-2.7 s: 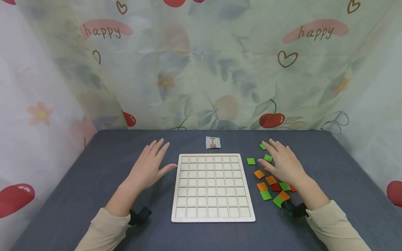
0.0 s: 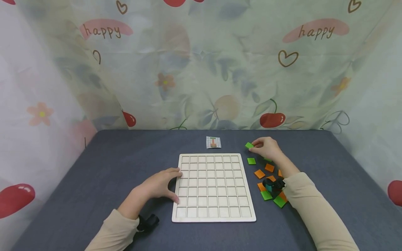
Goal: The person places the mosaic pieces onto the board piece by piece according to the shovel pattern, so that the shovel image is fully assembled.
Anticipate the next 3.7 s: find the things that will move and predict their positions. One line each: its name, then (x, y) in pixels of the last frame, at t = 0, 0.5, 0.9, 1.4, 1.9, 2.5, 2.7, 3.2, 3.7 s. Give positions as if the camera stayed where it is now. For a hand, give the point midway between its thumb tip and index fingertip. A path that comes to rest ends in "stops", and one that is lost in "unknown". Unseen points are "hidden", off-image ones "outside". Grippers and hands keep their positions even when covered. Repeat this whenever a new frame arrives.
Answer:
green square mosaic tile: (249, 146) (235, 150) (225, 154) (220, 157) stops
right hand: (249, 146) (235, 150) (226, 154) (220, 155) (219, 156) (224, 152) (234, 149) (249, 154) (251, 159)

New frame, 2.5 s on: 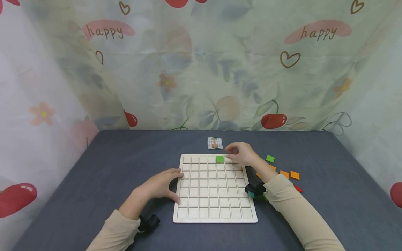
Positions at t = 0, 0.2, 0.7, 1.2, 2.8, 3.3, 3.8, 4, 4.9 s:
green square mosaic tile: (253, 162) (253, 162) (253, 162) (252, 162) (243, 157) (235, 159) (225, 159) (218, 159) (211, 159)
right hand: (226, 152) (235, 150) (250, 155) (252, 160) (244, 157) (235, 158) (226, 158) (220, 159) (212, 158)

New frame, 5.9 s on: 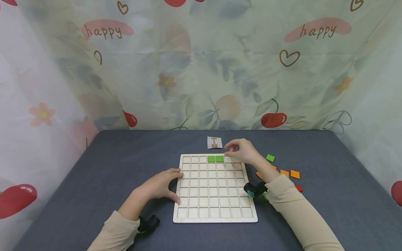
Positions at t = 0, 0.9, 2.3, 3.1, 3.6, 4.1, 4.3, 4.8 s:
green square mosaic tile: (271, 158) (271, 158) (261, 156) (248, 157) (240, 157) (226, 159) (219, 159) (208, 158)
right hand: (225, 151) (264, 154) (258, 156) (245, 157) (237, 157) (225, 158) (217, 159) (207, 157)

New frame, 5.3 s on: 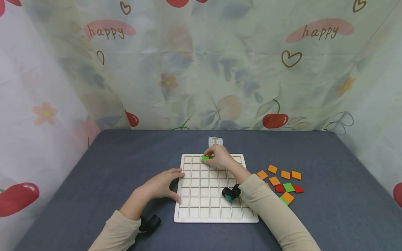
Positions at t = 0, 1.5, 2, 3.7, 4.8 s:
orange square mosaic tile: (262, 174) (262, 174) (262, 174) (260, 172) (249, 165)
right hand: (203, 157) (223, 152) (249, 161) (259, 171) (248, 165)

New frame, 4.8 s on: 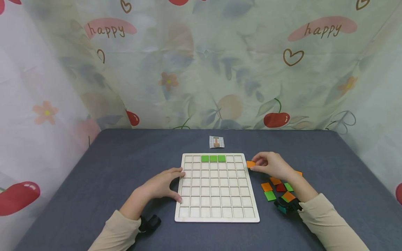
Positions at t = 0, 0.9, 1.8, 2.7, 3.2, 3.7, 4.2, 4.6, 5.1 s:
orange square mosaic tile: (251, 165) (232, 164) (215, 164) stops
right hand: (249, 164) (231, 164) (215, 163) (213, 164) (231, 159) (256, 159) (268, 166) (270, 169) (266, 167)

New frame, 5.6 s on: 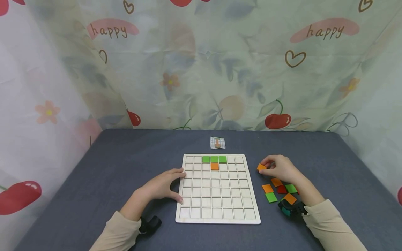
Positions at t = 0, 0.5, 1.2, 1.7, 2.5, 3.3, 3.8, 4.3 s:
orange square mosaic tile: (261, 167) (254, 168) (240, 169) (226, 171) (216, 174) stops
right hand: (258, 168) (251, 168) (237, 169) (224, 171) (215, 173) (213, 173) (214, 172) (237, 167)

